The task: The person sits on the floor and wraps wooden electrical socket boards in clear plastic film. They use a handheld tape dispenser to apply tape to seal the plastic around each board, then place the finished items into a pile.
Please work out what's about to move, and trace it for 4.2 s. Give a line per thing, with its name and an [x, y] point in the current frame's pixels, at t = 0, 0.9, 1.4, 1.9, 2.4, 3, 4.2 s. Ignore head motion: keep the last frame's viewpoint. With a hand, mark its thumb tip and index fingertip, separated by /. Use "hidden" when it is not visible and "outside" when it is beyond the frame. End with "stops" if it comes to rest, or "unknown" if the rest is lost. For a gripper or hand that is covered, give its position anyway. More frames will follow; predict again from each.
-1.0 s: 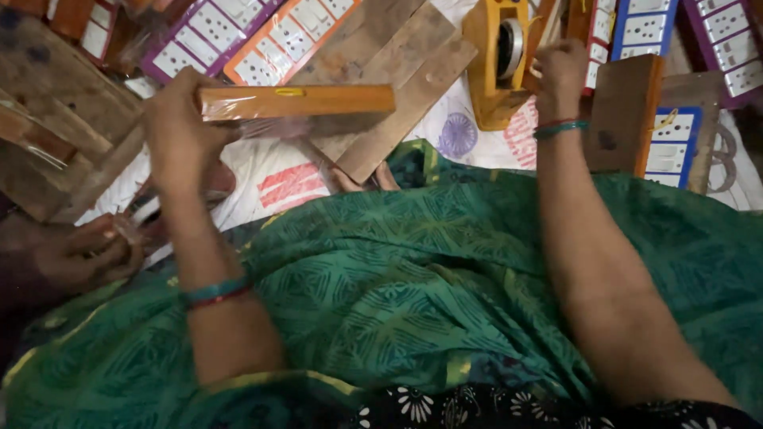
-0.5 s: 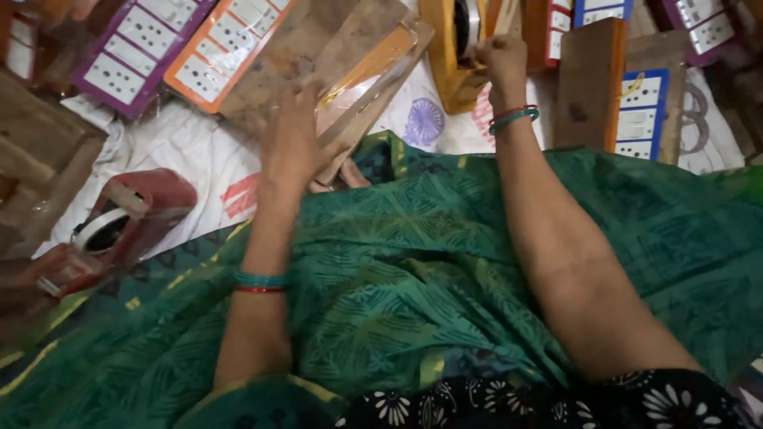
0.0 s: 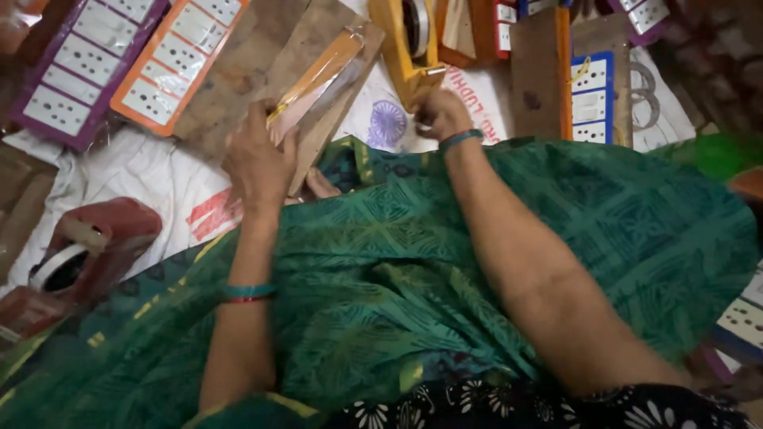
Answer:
plastic-wrapped orange wooden socket board: [315, 81] [312, 67] [306, 77] [325, 60] [313, 66] [318, 57] [316, 69]
left hand: [291, 129]/[270, 106] [288, 112]/[286, 82] [277, 144]/[262, 99] [296, 117]/[275, 79] [285, 128]/[246, 75] [289, 116]/[258, 70] [275, 146]/[254, 114]
right hand: [407, 98]/[413, 97] [309, 90]/[330, 83] [358, 67]/[368, 60] [427, 46]/[424, 43] [428, 90]/[431, 90] [293, 88]/[312, 79] [454, 27]/[458, 21]

